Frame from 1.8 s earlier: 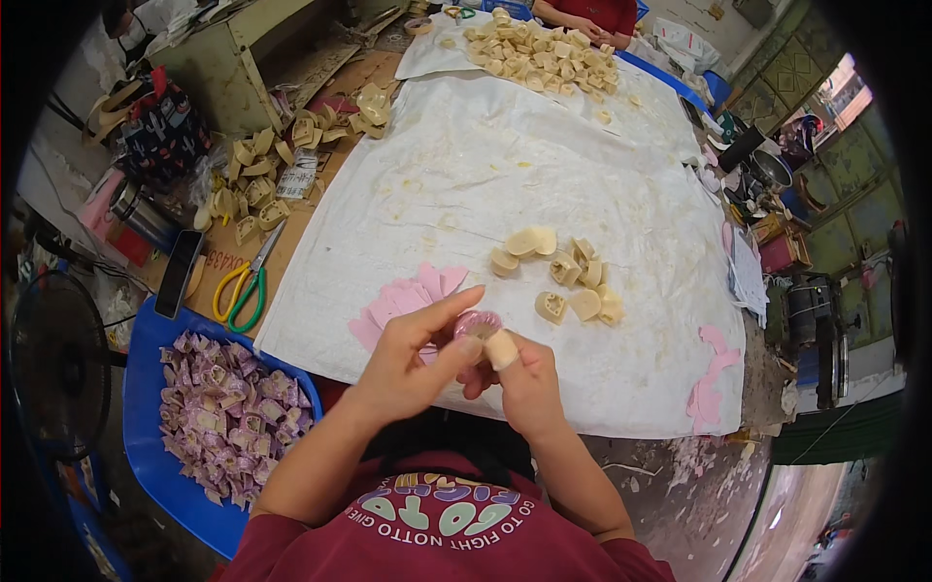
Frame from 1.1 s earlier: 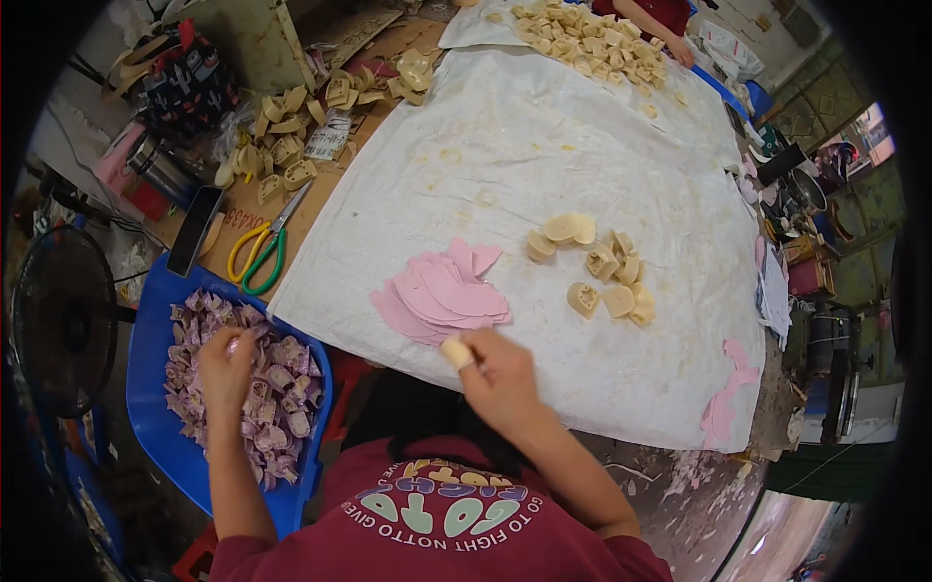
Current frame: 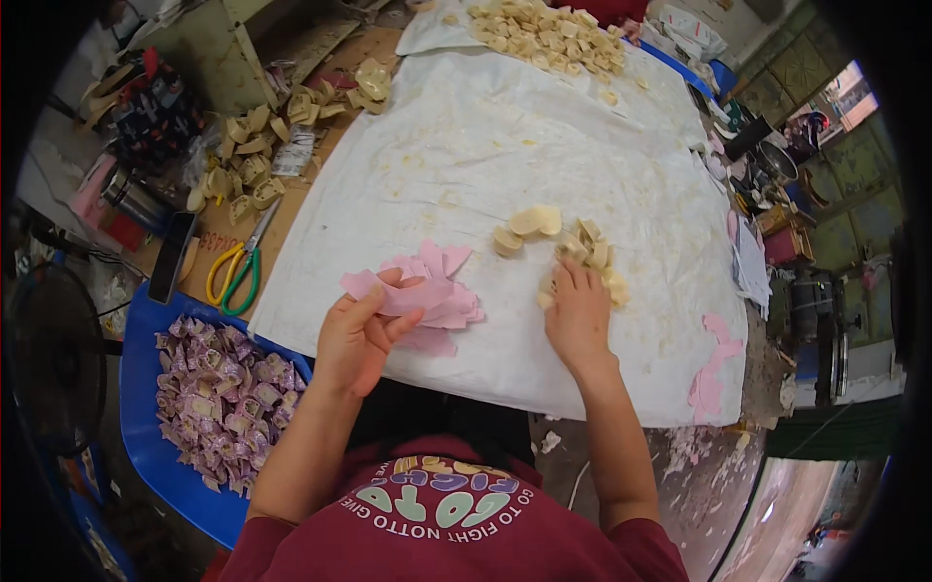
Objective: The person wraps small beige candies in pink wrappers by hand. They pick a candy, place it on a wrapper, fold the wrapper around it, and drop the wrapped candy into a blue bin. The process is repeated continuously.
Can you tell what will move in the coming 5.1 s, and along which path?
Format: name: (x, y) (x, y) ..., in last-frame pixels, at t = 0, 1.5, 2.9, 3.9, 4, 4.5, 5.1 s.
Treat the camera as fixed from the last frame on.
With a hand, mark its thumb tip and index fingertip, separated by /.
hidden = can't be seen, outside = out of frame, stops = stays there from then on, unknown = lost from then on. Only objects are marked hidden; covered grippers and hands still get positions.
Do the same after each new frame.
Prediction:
beige candy piece: (558, 285) (452, 340) (476, 340) (472, 322) (475, 325) (479, 369) (472, 320)
pink wrapper: (396, 294) (414, 299) (458, 322) (445, 314) (450, 320) (501, 341) (464, 316)
left hand: (379, 282)/(404, 275) (411, 291)/(449, 270) (458, 340)/(473, 282) (453, 312)/(457, 305) (455, 326)/(457, 317) (456, 381)/(463, 373) (460, 343)/(469, 335)
right hand: (566, 297)/(557, 268) (481, 345)/(477, 320) (499, 345)/(491, 328) (468, 340)/(482, 322) (472, 341)/(488, 320) (521, 351)/(504, 314) (483, 339)/(479, 312)

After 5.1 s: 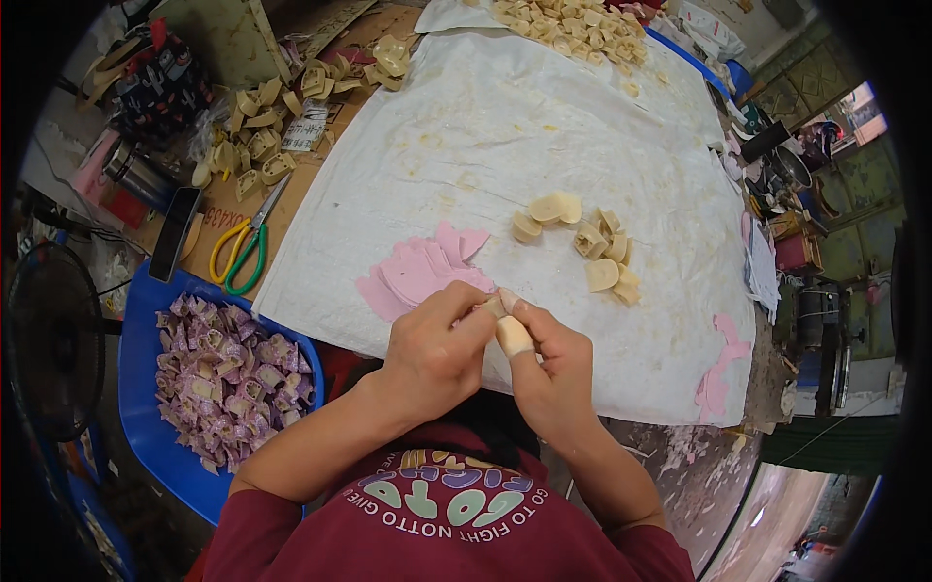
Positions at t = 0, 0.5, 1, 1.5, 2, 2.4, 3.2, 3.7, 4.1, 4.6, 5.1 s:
beige candy piece: (494, 308) (494, 316) (487, 316) (499, 292) (469, 319) (471, 304) (494, 308) (494, 333) (492, 308) (492, 287) (384, 296)
pink wrapper: (485, 304) (483, 308) (478, 307) (487, 288) (472, 308) (471, 297) (499, 306) (489, 341) (490, 311) (492, 287) (384, 296)
left hand: (479, 331)/(490, 324) (481, 327)/(488, 313) (486, 319)/(478, 310) (463, 281)/(498, 281) (452, 285)/(458, 236) (469, 274)/(465, 226) (495, 339)/(508, 233) (469, 353)/(490, 302) (492, 325)/(480, 287) (505, 305)/(475, 275) (401, 312)/(380, 279)
right hand: (504, 329)/(500, 301) (496, 338)/(498, 311) (507, 321)/(505, 312) (517, 312)/(523, 288) (483, 316)/(466, 268) (474, 316)/(468, 265) (520, 301)/(504, 267) (522, 323)/(505, 306) (522, 286)/(501, 270) (516, 287)/(501, 261) (464, 304)/(469, 259)

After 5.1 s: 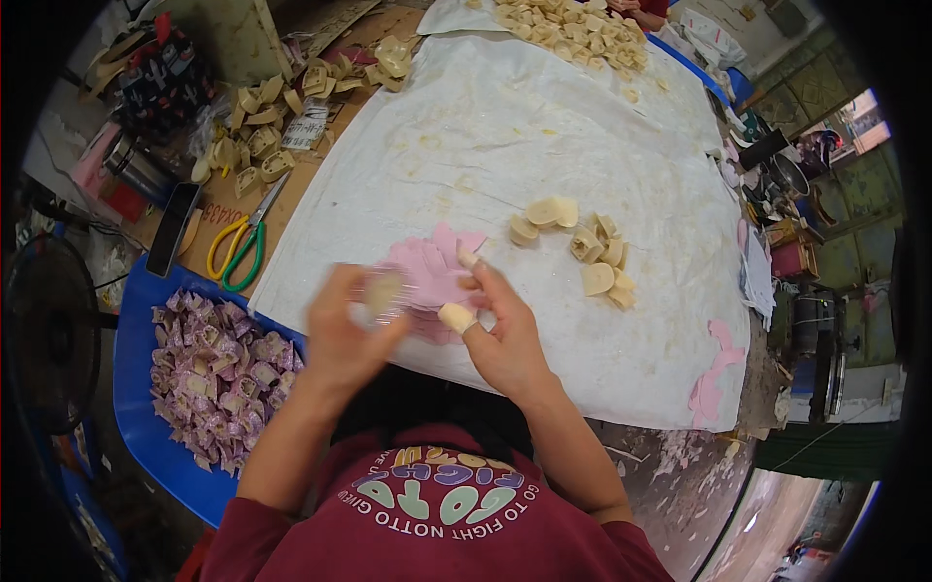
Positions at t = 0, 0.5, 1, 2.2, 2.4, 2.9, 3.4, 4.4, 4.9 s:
beige candy piece: (523, 230) (523, 230) (523, 230) (414, 343) (403, 353) (477, 325) (476, 316) (482, 327) (489, 310)
pink wrapper: hidden (416, 269) (423, 286) (418, 249) (427, 255) (446, 284) (444, 284) (468, 308) (472, 301)
left hand: (398, 310)/(379, 277) (367, 337)/(356, 310) (442, 302)/(449, 286) (384, 244)/(417, 223) (396, 246)/(422, 230) (419, 279)/(460, 254) (433, 282)/(471, 261) (475, 324)/(477, 301) (462, 302)/(481, 295)
right hand: (461, 304)/(466, 259) (442, 289)/(441, 280) (472, 307)/(475, 291) (413, 363)/(422, 304) (416, 376)/(417, 323) (493, 332)/(506, 311) (491, 329)/(504, 309) (503, 336)/(505, 325) (478, 324)/(491, 310)

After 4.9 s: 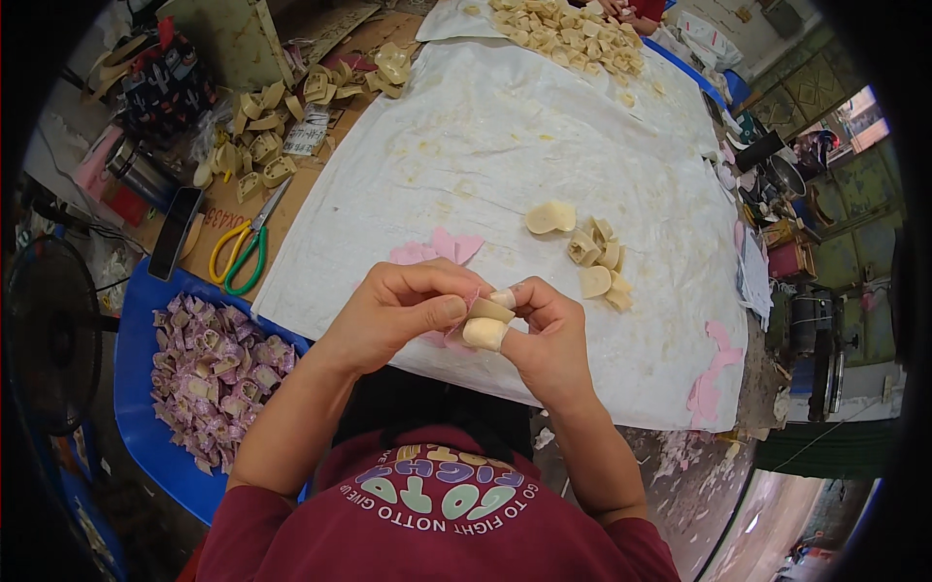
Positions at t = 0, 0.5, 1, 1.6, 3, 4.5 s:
beige candy piece: (488, 313) (487, 317) (485, 355) (482, 303) (480, 285) (477, 295)
pink wrapper: (470, 304) (469, 305) (508, 327) (470, 300) (467, 284) (476, 296)
left hand: (460, 305)/(480, 298) (468, 323)/(473, 315) (455, 370)/(469, 363) (460, 323)/(470, 312) (455, 269)/(477, 254) (476, 329)/(450, 224)
right hand: (476, 326)/(489, 312) (477, 333)/(498, 313) (532, 347)/(513, 309) (486, 329)/(494, 294) (508, 301)/(513, 287) (478, 321)/(476, 263)

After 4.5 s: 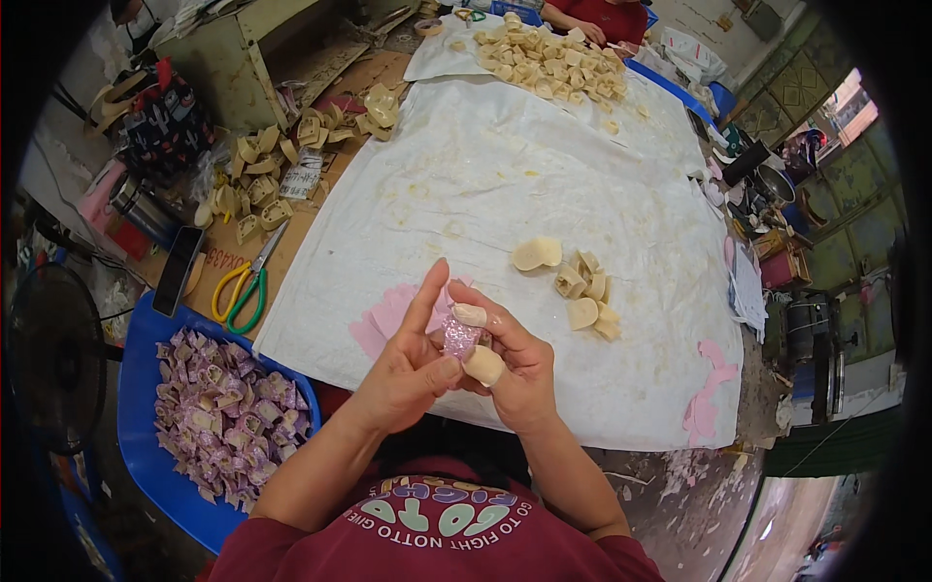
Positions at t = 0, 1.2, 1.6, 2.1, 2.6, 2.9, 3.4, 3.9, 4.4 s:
beige candy piece: (462, 336) (475, 343) (476, 334) (472, 339) (450, 385) (276, 389) hidden hidden hidden
pink wrapper: (462, 336) (472, 347) (476, 334) (472, 329) (446, 396) (276, 389) hidden hidden hidden
pink wrapper: hidden hidden hidden hidden hidden hidden (410, 324) (424, 328) (394, 223)
left hand: (461, 368)/(436, 268) (478, 359)/(470, 319) (493, 342)/(460, 315) (466, 343)/(470, 306) (441, 341)/(460, 358) (263, 364)/(270, 382) (393, 369)/(392, 350) (427, 370)/(417, 332) (376, 214)/(396, 214)
right hand: (465, 359)/(461, 305) (503, 323)/(485, 310) (508, 321)/(484, 308) (496, 337)/(484, 305) (460, 362)/(437, 383) (410, 375)/(414, 371) (436, 346)/(437, 338) (492, 328)/(494, 319) (541, 268)/(525, 238)

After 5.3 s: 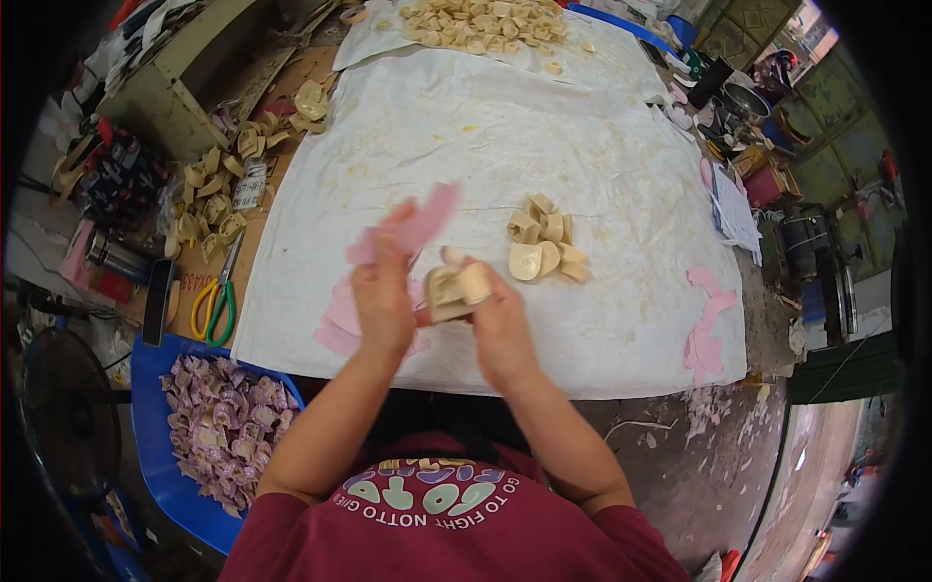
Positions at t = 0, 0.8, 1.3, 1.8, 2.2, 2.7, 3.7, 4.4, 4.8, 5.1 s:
beige candy piece: (447, 292) (373, 345) (387, 349) (392, 342) (396, 339) (394, 341) (414, 313) (417, 322) (422, 310) (412, 311)
pink wrapper: (409, 230) (371, 279) (375, 288) (363, 306) (369, 306) (367, 305) (401, 300) (401, 322) (407, 304) (392, 306)
left hand: (383, 232)/(405, 209) (345, 275)/(384, 257) (338, 281)/(374, 264) (345, 306)/(389, 274) (339, 301)/(390, 270) (333, 302)/(384, 266) (385, 311)/(405, 296) (406, 324)/(418, 265) (391, 313)/(406, 294) (395, 308)/(393, 296)
right hand: (476, 266)/(446, 264) (402, 345)/(388, 311) (410, 365)/(406, 330) (417, 346)/(412, 319) (420, 345)/(423, 319) (416, 345)/(423, 323) (443, 329)/(441, 310) (441, 332)/(437, 314) (424, 323)/(431, 304) (417, 329)/(427, 313)

